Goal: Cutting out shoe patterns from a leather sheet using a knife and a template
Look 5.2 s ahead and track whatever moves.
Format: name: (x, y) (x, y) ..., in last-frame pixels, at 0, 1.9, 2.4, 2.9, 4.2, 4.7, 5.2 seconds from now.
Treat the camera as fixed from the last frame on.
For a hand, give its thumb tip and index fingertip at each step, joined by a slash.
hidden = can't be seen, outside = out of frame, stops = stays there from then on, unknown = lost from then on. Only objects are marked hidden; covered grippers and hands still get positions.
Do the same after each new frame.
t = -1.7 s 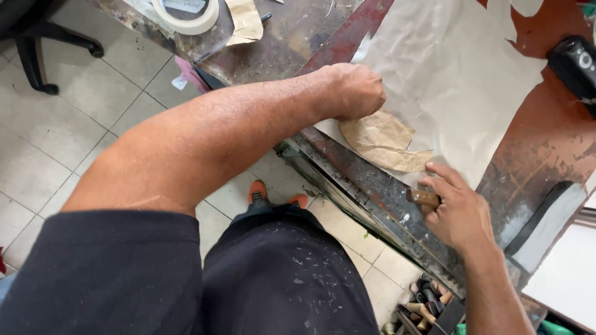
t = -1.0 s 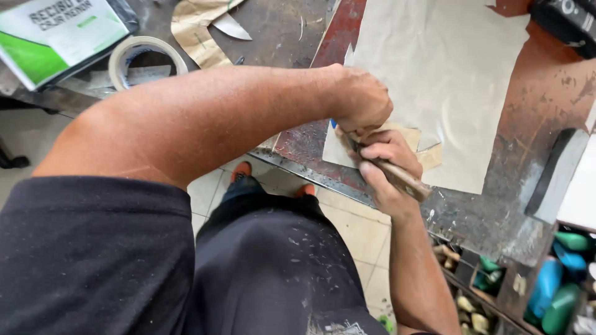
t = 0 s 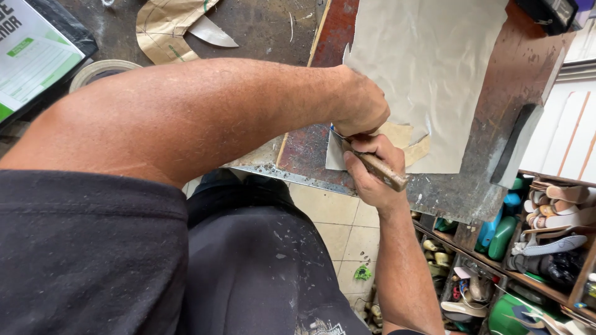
wooden-handled knife: (371, 163) hidden hidden hidden (406, 174) (419, 191) (453, 182)

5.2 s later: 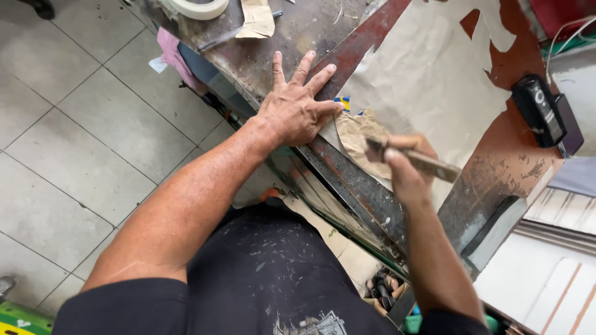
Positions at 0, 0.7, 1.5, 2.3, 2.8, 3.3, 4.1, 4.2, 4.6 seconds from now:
wooden-handled knife: (414, 160) (384, 114) (401, 113) (442, 188) (435, 174) (440, 171) (466, 176) (450, 172) (418, 163)
brown paper template with blue and yellow tip: (361, 138) (361, 138) (361, 138) (376, 140) (378, 135) stops
left hand: (336, 114)/(343, 110) (325, 117)/(320, 124) (353, 137)/(360, 132) (379, 152)/(358, 142) (371, 149)/(371, 132) (372, 154)/(364, 136) stops
right hand: (384, 151)/(377, 147) (367, 101)/(371, 98) (384, 100)/(388, 97) (415, 177)/(426, 164) (410, 167)/(423, 155) (417, 169)/(431, 153) (451, 178)/(437, 171) (432, 178)/(420, 176) (396, 168)/(396, 166)

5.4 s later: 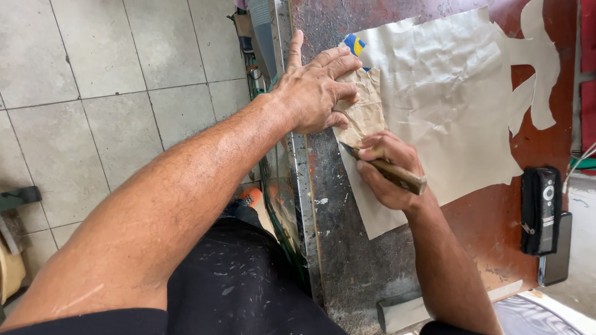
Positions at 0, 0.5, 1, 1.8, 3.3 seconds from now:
wooden-handled knife: (386, 169) (394, 150) (396, 163) (422, 193) (417, 158)
left hand: (348, 125)/(351, 102) (338, 111)/(355, 104) (347, 157)/(350, 125) (348, 164)/(350, 120) unknown
right hand: (360, 162)/(362, 160) (365, 155)/(366, 153) (369, 164)/(369, 155) (395, 191)/(396, 190) (413, 141)/(409, 137)

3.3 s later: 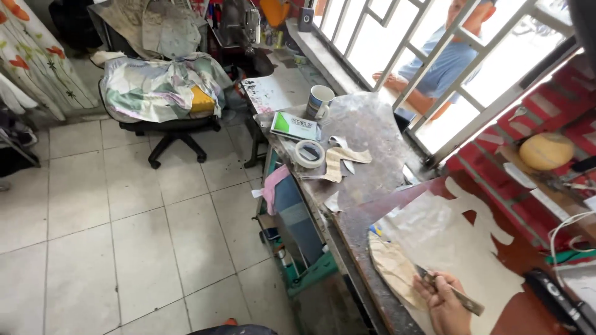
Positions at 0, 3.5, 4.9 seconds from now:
wooden-handled knife: (452, 291) (384, 177) outside
right hand: (440, 279)/(436, 277) (367, 179)/(358, 167) (475, 334)/(485, 334)

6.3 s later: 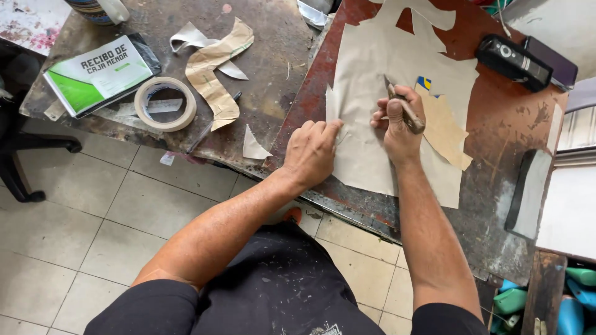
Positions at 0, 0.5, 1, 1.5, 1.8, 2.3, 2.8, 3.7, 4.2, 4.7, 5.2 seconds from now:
wooden-handled knife: (404, 105) (406, 108) (405, 111) (382, 154) (370, 186) (373, 167) (384, 151) (364, 138) (360, 148) (352, 127) (358, 128)
large cream leather sheet: (396, 107) (401, 110) (400, 110) (395, 111) (392, 112) (390, 113) (387, 104) (388, 102) (386, 98) (385, 88) (382, 89)
left hand: (329, 146)/(338, 123) (353, 154)/(339, 105) (335, 145)/(335, 108) (333, 135)/(324, 112) (328, 133)/(324, 114) (325, 141)/(315, 113) (315, 139)/(324, 120) (314, 143)/(319, 127) stops
right hand: (392, 99)/(395, 90) (397, 100)/(401, 89) (398, 101)/(399, 91) (354, 154)/(368, 139) (345, 168)/(355, 164) (358, 163)/(364, 152) (357, 147)/(360, 138) (336, 144)/(338, 137) (337, 153)/(337, 148) (339, 143)/(337, 140) (341, 139)/(344, 140)

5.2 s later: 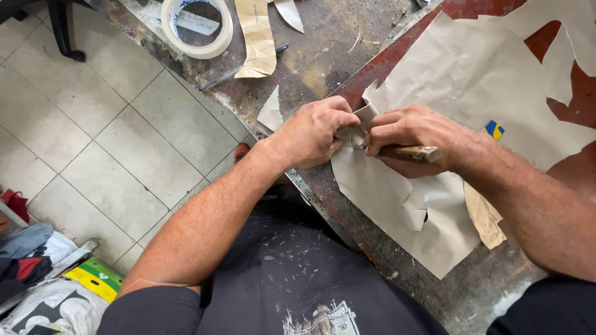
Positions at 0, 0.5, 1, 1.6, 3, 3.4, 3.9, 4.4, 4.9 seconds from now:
wooden-handled knife: (400, 152) (409, 152) (413, 106) (411, 102) (479, 265) (473, 203) (468, 201) (417, 270) (445, 244)
large cream leather sheet: (456, 116) (458, 120) (454, 148) (452, 143) (449, 136) stops
curved cream leather shoe piece: hidden hidden hidden hidden (378, 205) (370, 204) (349, 199) (343, 206) (330, 203)
left hand: (339, 142)/(355, 130) (340, 141)/(356, 118) (337, 139)/(359, 102) (318, 148)/(339, 125) (360, 186)/(384, 173) (372, 188)/(365, 186) (351, 178)/(349, 174) (356, 203)/(387, 176) (367, 201)/(372, 197)
right hand: (375, 154)/(378, 158) (386, 156)/(384, 156) (390, 84)/(396, 84) (386, 82)/(394, 83) (459, 234)/(478, 232) (463, 178)/(472, 179) (454, 175)/(465, 176) (425, 249)/(428, 256) (451, 228)/(458, 243)

